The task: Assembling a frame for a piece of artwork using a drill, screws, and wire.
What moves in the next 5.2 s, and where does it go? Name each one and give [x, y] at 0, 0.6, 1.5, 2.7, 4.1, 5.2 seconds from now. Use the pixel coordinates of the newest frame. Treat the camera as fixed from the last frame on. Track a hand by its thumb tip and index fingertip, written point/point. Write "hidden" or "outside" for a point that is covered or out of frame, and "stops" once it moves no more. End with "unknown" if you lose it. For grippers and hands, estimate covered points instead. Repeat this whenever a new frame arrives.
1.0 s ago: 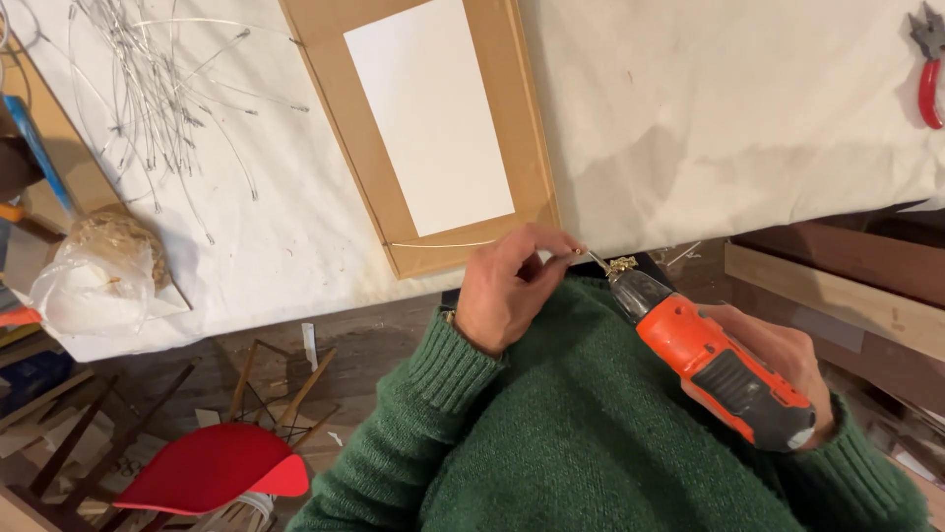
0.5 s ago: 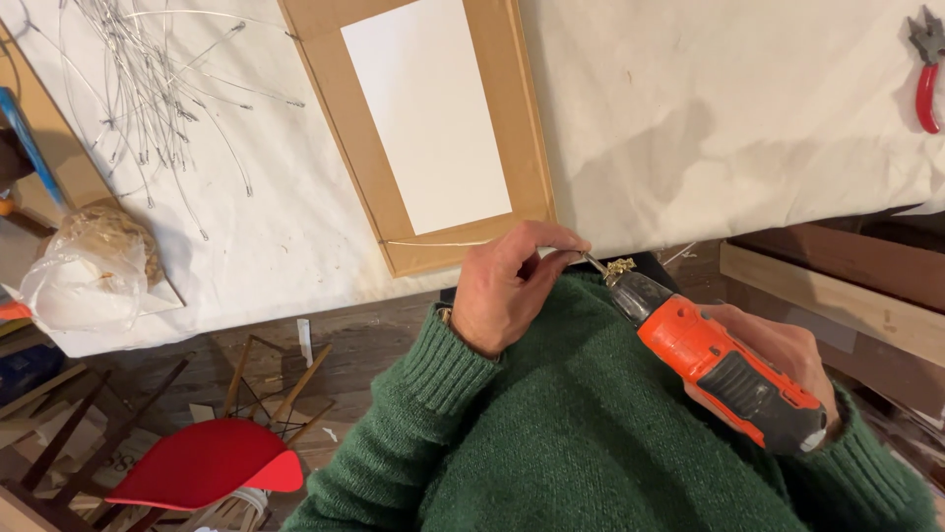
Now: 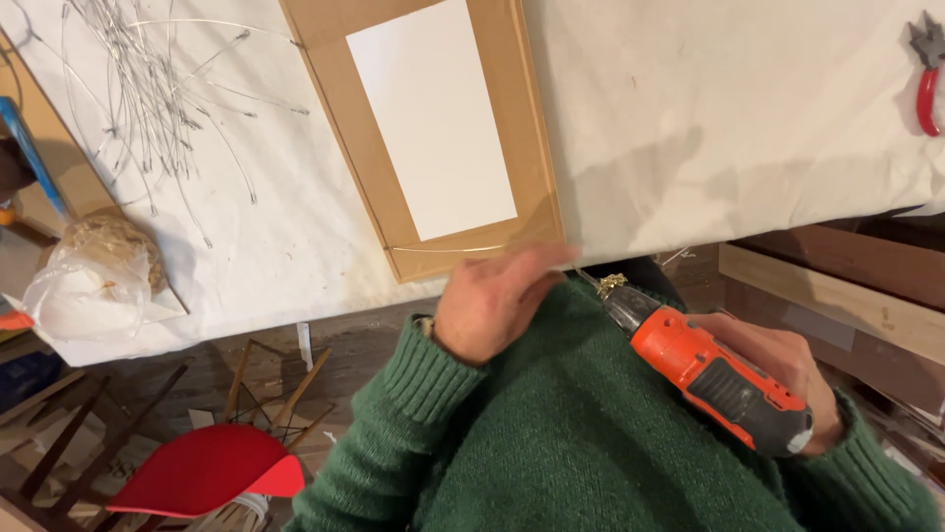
orange and black cordless drill: [706, 369] [669, 360] [617, 348] [588, 335] [609, 320] [617, 310]
thin metal hanging wire: [458, 250] [430, 241] [427, 232] [431, 200] [425, 198] [418, 197]
small brass screw: [571, 266] [569, 241] [558, 229] [557, 224] [559, 217] [561, 210]
left hand: [561, 279]/[571, 259] [538, 230]/[539, 220] [547, 231]/[542, 224] [547, 202]/[546, 186] [545, 196]/[542, 184] [540, 193]/[539, 180]
right hand: [692, 380]/[684, 330] [654, 370]/[659, 318] [623, 360]/[632, 305] [593, 350]/[605, 297] [613, 347]/[624, 286] [611, 327]/[623, 287]

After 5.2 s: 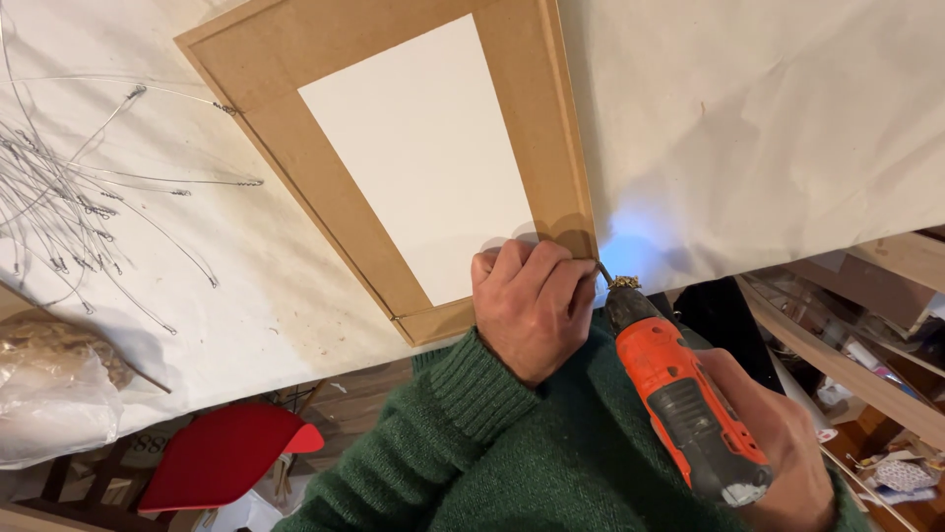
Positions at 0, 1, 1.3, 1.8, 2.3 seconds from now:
right hand: [671, 415]/[680, 365] [683, 421]/[684, 360] [685, 422]/[684, 357] [695, 410]/[692, 357] [697, 407]/[695, 355]

